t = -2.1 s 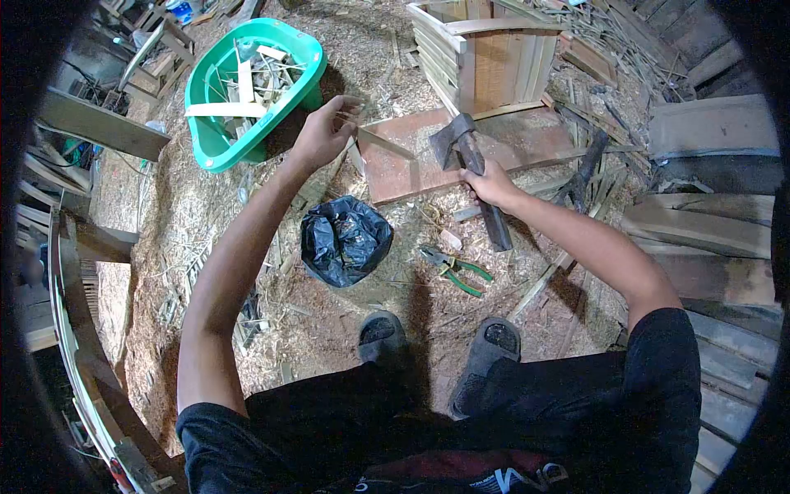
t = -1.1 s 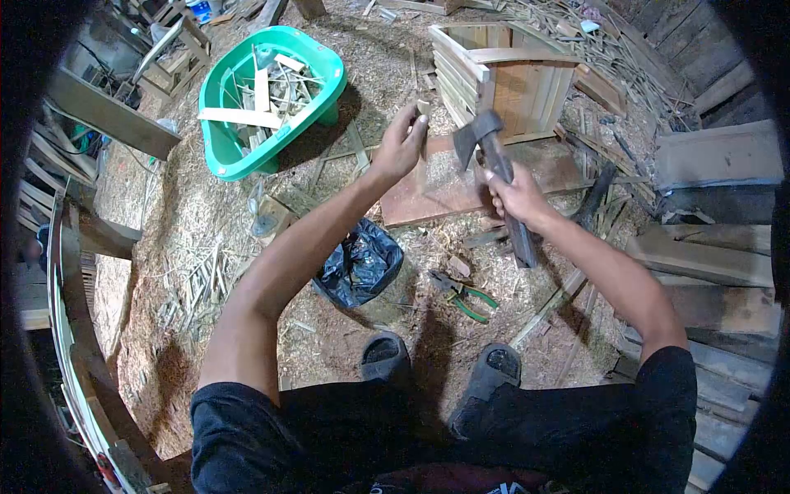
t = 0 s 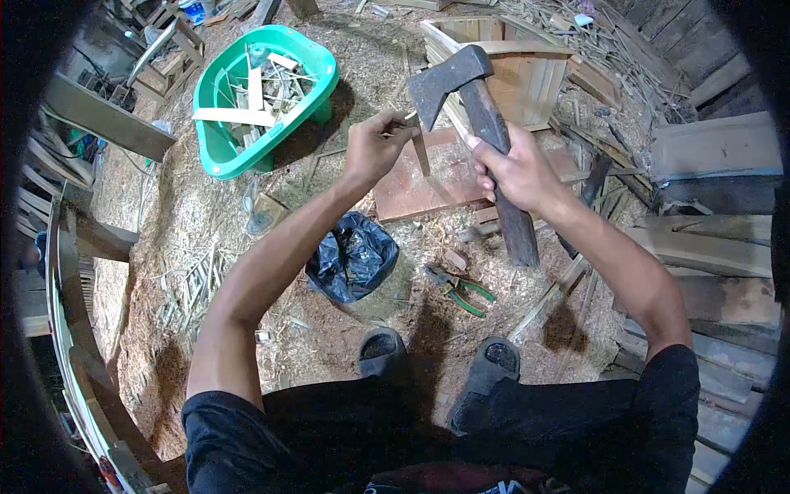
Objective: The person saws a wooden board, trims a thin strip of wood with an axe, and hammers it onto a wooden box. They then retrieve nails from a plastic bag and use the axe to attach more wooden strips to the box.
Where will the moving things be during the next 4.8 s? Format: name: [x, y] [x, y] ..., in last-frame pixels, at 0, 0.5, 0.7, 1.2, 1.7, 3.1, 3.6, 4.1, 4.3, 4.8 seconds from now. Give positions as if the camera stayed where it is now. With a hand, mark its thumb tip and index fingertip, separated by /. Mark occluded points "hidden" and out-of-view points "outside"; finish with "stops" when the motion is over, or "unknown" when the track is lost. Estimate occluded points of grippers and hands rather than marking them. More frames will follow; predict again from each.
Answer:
axe with dark wooden handle: [489, 131] [466, 148] [471, 161] [479, 167] [478, 192] [491, 210] [533, 247] stops
thin pale wooden strip: [420, 146] [409, 148] [406, 147] [396, 150] [389, 156] [396, 132] [524, 88] [546, 78] [498, 168] [493, 229]
left hand: [413, 130]/[406, 123] [398, 136]/[395, 124] [390, 133]/[386, 124] [384, 137]/[370, 136] [367, 149]/[357, 146] [361, 99]/[356, 93] [475, 96]/[477, 98] [510, 54]/[510, 26] [490, 64]/[486, 42] [474, 77]/[479, 50]
right hand: [466, 139]/[477, 149] [452, 166]/[457, 163] [461, 178]/[465, 178] [463, 173]/[468, 181] [466, 198]/[474, 208] [489, 221]/[499, 196] [526, 86]/[521, 90] [535, 89]/[540, 92] [504, 179]/[508, 179] [517, 232]/[519, 213]

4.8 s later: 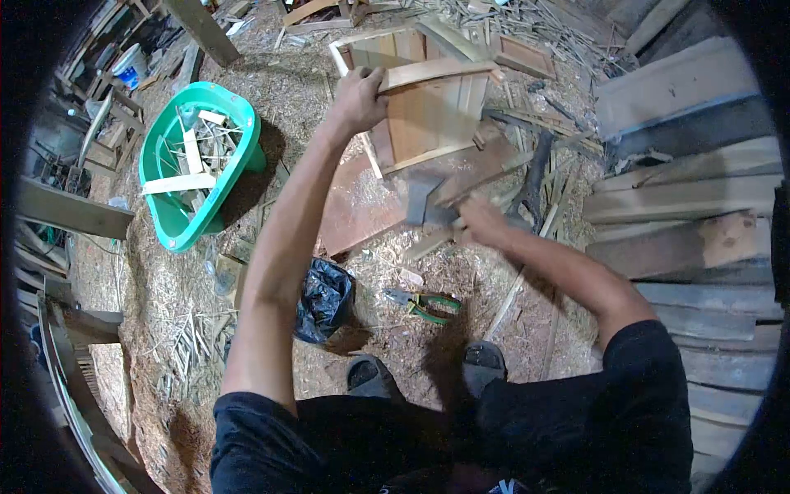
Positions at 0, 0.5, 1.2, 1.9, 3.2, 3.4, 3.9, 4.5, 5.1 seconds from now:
thin pale wooden strip: [442, 237] [463, 235] [388, 125] [392, 121] [393, 122] [394, 122] [392, 122] [386, 104] [386, 104]
slatted wooden box: [417, 98] [391, 140] [364, 170] [370, 162] [371, 163] [371, 163] [369, 163] [369, 162] [369, 145]
left hand: [381, 95]/[381, 66] [330, 176]/[340, 133] [349, 170]/[332, 159] [419, 183]/[393, 133] [410, 189]/[389, 139] [410, 190]/[391, 138] [413, 193]/[391, 146] [392, 220]/[361, 171] [384, 177]/[358, 143]
right hand: [467, 234]/[465, 215] [483, 239]/[492, 226] [409, 138]/[417, 122] [442, 135]/[447, 111] [445, 137]/[448, 112] [443, 135]/[446, 113] [444, 135]/[448, 112] [431, 152]/[447, 144] [429, 119]/[437, 123]

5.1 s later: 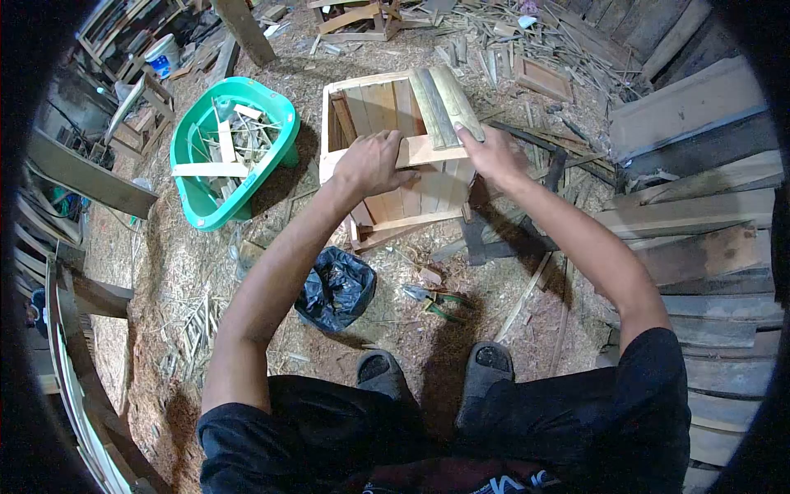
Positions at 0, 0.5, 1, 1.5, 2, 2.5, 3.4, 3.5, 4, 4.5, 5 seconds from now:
black plastic bag: [336, 289] [336, 289] [336, 289] [326, 291] [329, 290] [324, 289] [320, 293] stops
left hand: [417, 175]/[395, 143] [400, 206]/[402, 153] [339, 281]/[336, 269] [336, 302]/[325, 278] [335, 310]/[328, 281] [318, 310]/[311, 289] [320, 312]/[314, 290] [321, 313]/[313, 289] [328, 327]/[324, 307] [332, 340]/[328, 319] [332, 341]/[329, 321]
right hand: [459, 127]/[465, 132] [469, 172]/[479, 138] [379, 270]/[367, 255] [336, 272]/[332, 270] [336, 276]/[328, 260] [341, 274]/[329, 264] [322, 282]/[320, 280] [322, 281]/[321, 279] [320, 277]/[320, 271] [334, 309]/[334, 308] [338, 302]/[329, 301]

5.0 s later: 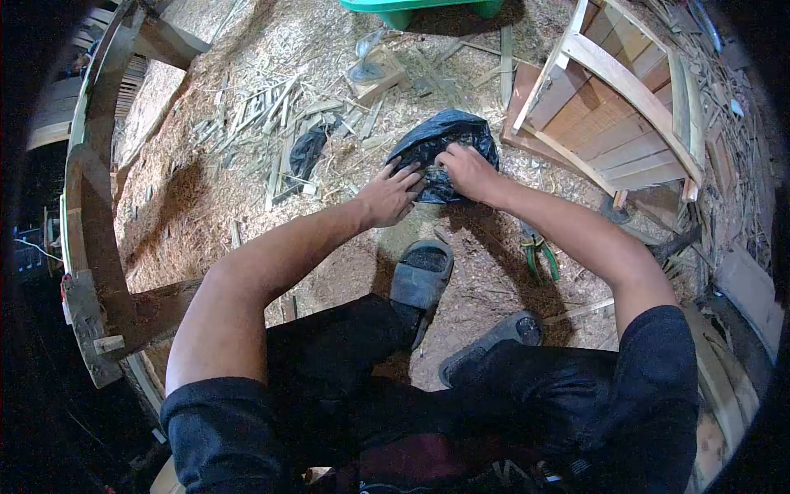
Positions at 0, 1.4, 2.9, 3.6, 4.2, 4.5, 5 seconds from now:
axe with dark wooden handle: [627, 226] [627, 226] [627, 226] [627, 226] [627, 226] [637, 263] [635, 292]
black plastic bag: [442, 156] [453, 151] [452, 153] [478, 158] stops
small metal nails: hidden hidden [457, 142] [504, 125] [584, 235] [592, 242] [623, 207]
left hand: [412, 205]/[423, 183] [426, 172]/[445, 169] [434, 160]/[439, 149] [493, 126]/[494, 125] [581, 239]/[579, 233] [593, 244]/[587, 237] [631, 234]/[640, 231]
right hand: [449, 172]/[441, 165] [488, 163]/[469, 154] [457, 144]/[463, 145] [519, 122]/[507, 128] [608, 247]/[610, 246] [601, 261]/[618, 245] [599, 282]/[614, 268]

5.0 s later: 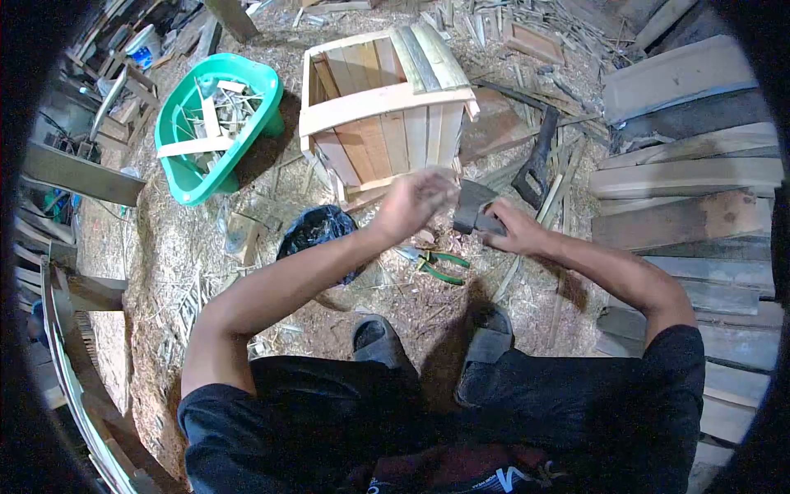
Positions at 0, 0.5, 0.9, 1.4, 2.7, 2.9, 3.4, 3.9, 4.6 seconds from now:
axe with dark wooden handle: [491, 224] [509, 118] [507, 107] [485, 97] [466, 93] [466, 93] [466, 93] [490, 79] [470, 70]
small metal nails: [446, 176] [429, 125] [411, 79] [413, 82] [426, 91] stops
left hand: [448, 193]/[454, 183] [405, 71]/[399, 73] [410, 80]/[406, 81] [410, 81]/[406, 82] [423, 90]/[420, 90] [425, 91]/[419, 91] stops
right hand: [489, 238]/[492, 217] [479, 124]/[497, 106] [477, 95]/[495, 81] [456, 81]/[472, 71] [431, 70]/[454, 60] [430, 70]/[453, 60] [428, 70]/[451, 61] [455, 74]/[464, 48] [464, 85]/[458, 55]

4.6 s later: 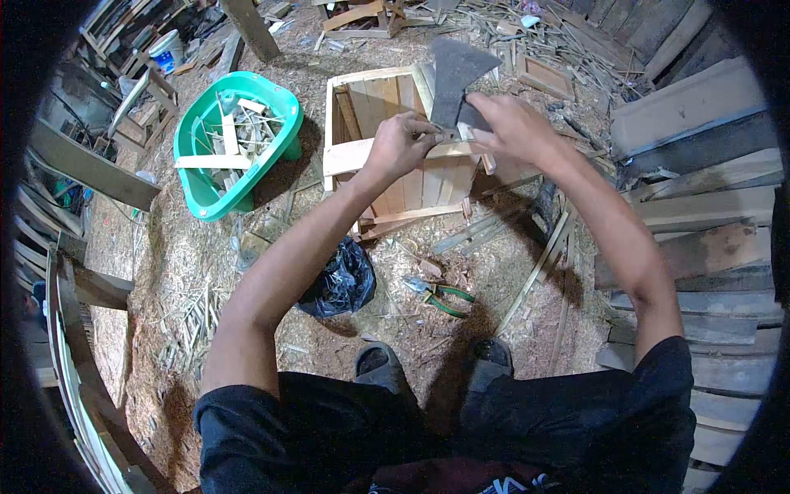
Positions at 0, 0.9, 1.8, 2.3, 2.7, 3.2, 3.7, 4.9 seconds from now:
left hand: [438, 139]/[433, 131] [438, 139]/[436, 133] [437, 120]/[420, 135] [436, 120]/[414, 137] [438, 119]/[417, 138] [438, 120]/[410, 139] stops

